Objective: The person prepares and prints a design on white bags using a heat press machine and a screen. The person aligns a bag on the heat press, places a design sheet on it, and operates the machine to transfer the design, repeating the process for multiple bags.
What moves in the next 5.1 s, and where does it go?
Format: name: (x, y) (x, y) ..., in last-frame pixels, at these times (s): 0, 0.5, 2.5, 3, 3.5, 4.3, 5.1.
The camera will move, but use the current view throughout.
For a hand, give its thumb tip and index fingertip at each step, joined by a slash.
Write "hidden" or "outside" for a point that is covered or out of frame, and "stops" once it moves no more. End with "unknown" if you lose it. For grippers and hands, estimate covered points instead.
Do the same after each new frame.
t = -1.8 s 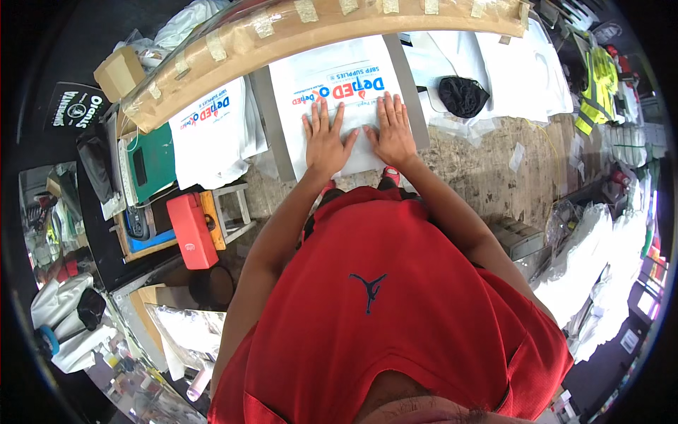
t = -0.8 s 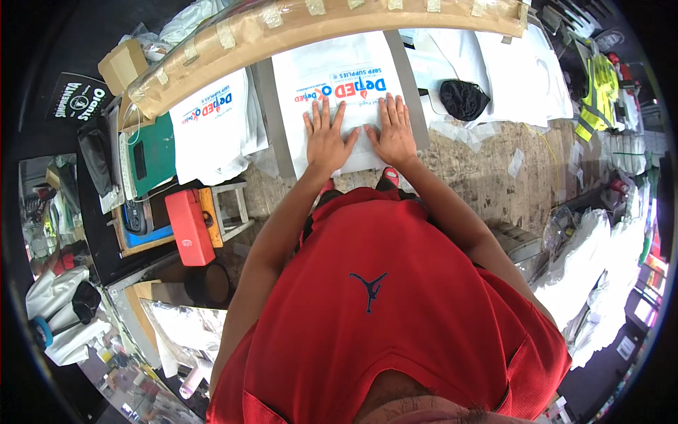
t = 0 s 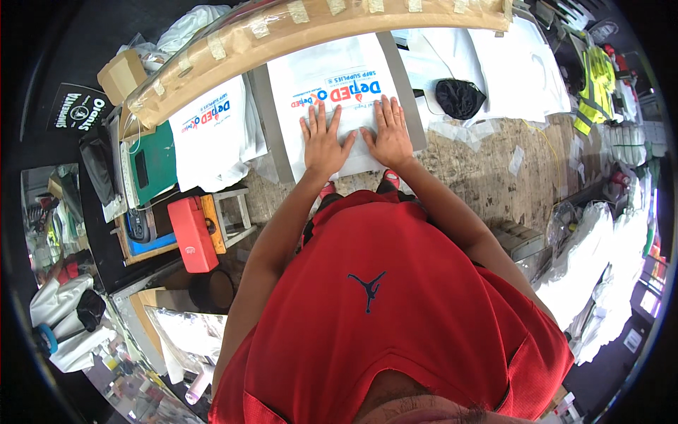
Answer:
red heat press lid with handle: (309, 17) (309, 17) (309, 17) hidden hidden (327, 80) (326, 79)
left hand: (354, 132)/(338, 104) (358, 101)/(348, 84) (353, 102)/(365, 84) (347, 107)/(355, 91) (366, 161)/(363, 150) (362, 133)/(351, 96) (360, 129)/(354, 108)

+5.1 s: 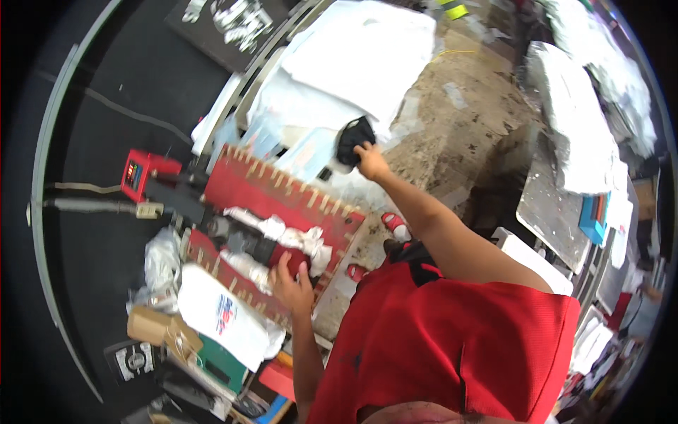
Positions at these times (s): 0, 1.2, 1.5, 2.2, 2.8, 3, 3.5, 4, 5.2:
black cloth wad: (355, 141) (300, 253) (298, 263) (294, 271) (285, 254) (291, 241) (296, 281) (291, 283) (300, 284)
left hand: (304, 261)/(288, 251) (310, 240)/(298, 229) (284, 263)/(291, 248) (315, 263)/(283, 246) (315, 244)/(266, 230) (290, 260)/(254, 239) (248, 233)/(231, 227) (245, 233)/(233, 228) (236, 236)/(214, 247)
right hand: (359, 157)/(354, 146) (330, 274)/(293, 225) (316, 267)/(283, 236) (308, 275)/(284, 254) (277, 242)/(265, 224) (284, 233)/(279, 220) (292, 288)/(292, 275) (289, 289)/(289, 277) (304, 293)/(289, 274)

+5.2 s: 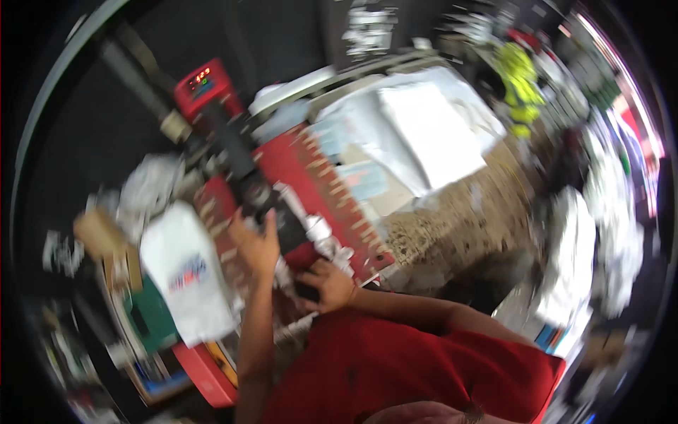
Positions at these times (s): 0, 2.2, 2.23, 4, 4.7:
black cloth wad: (307, 290) (401, 269) (398, 270) hidden (347, 252)
left hand: (270, 213)/(236, 210) (286, 321)/(292, 320) (285, 320)/(290, 320) (343, 304)/(326, 291) (328, 315)/(314, 301)
right hand: (304, 300)/(300, 276) (400, 258)/(392, 259) (395, 260)/(387, 261) (346, 234)/(340, 228) (348, 256)/(339, 253)

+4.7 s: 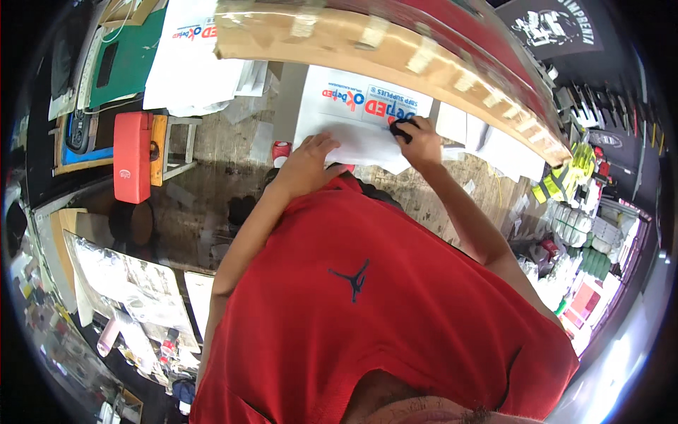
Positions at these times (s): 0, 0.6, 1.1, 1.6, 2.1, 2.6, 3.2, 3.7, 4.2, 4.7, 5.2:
black cloth wad: (403, 129) (333, 86) (325, 105) (377, 111) (307, 101) (421, 107) (368, 102) (321, 102) (400, 124) (325, 50) (354, 84)
left hand: (340, 166)/(337, 142) (330, 171)/(324, 142) (329, 169)/(323, 144) (327, 157)/(317, 132) (307, 130)/(298, 115) (312, 130)/(304, 117) (309, 130)/(303, 114) (304, 125)/(304, 112) (302, 124)/(301, 111) (309, 117)/(308, 106) (306, 121)/(307, 106)
right hand: (398, 134)/(396, 123) (333, 92)/(331, 84) (331, 102)/(329, 98) (368, 115)/(372, 107) (305, 115)/(305, 104) (413, 106)/(419, 96) (311, 80)/(313, 71) (317, 98)/(318, 83) (387, 125)/(394, 119) (312, 61)/(316, 48) (341, 92)/(347, 74)

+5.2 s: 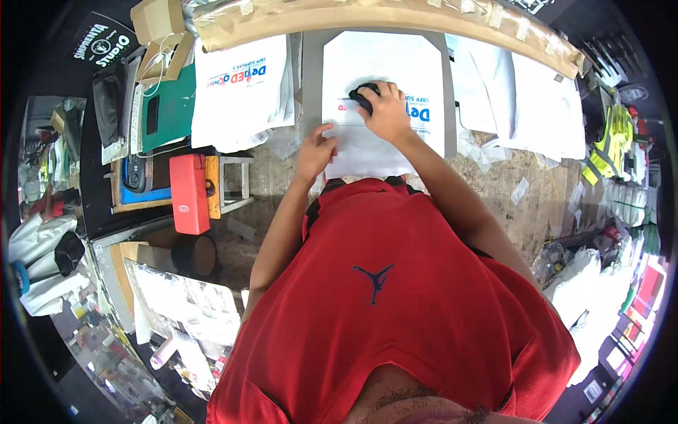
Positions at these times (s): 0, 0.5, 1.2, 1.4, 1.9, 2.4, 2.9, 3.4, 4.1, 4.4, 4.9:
white bag with printed logo: (381, 102) (381, 102) (381, 102) (410, 103) (418, 108) (373, 104) (211, 87) (230, 81) (247, 84) stops
clear design transfer sheet: (382, 110) (382, 110) (470, 133) (461, 162) hidden hidden hidden hidden hidden hidden hidden
black cloth wad: (367, 96) (421, 79) (501, 157) (498, 198) (497, 110) (490, 106) stops
left hand: (334, 138)/(334, 126) (323, 157)/(325, 153) (321, 174)/(318, 170) (327, 180)/(328, 169) (327, 171)/(329, 163) (340, 146)/(342, 146) (195, 123)/(203, 132) (229, 135)/(224, 143) (209, 122)/(223, 132) (265, 153)/(270, 158) (344, 198)/(337, 200)
right hand: (360, 107)/(360, 90) (412, 84)/(418, 71) (504, 143)/(504, 144) (489, 182)/(493, 185) (487, 112)/(506, 115) (411, 167)/(406, 168) (276, 104)/(278, 103) (279, 99)/(286, 96) (490, 124)/(488, 122) (514, 138)/(522, 136) (530, 135)/(528, 131)

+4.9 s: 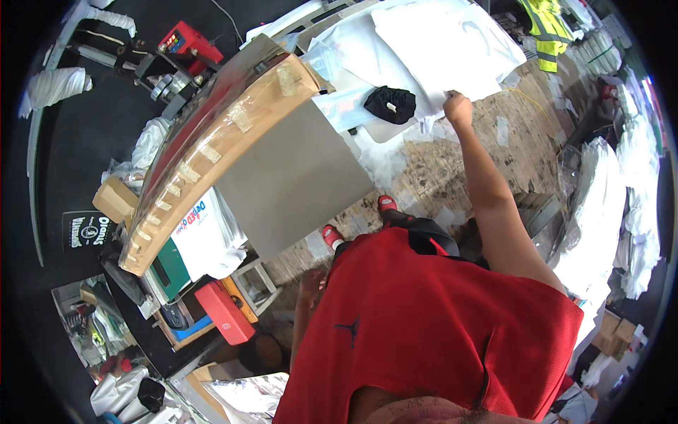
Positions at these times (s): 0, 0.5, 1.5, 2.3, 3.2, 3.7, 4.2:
plain white bag: (445, 55) (432, 94) (294, 178) (287, 182) (290, 174) (292, 175) (292, 181)
left hand: (324, 267)/(323, 270) (379, 148)/(393, 151) (257, 207)/(262, 202) (251, 204)/(255, 203) (256, 210)/(253, 212) (256, 211)/(253, 213) (255, 215)/(251, 217)
right hand: (450, 94)/(447, 91) (448, 176)/(429, 162) (417, 261)/(417, 272) (351, 206)/(353, 202) (404, 248)/(419, 242) (403, 247)/(418, 243) (411, 207)/(421, 195)

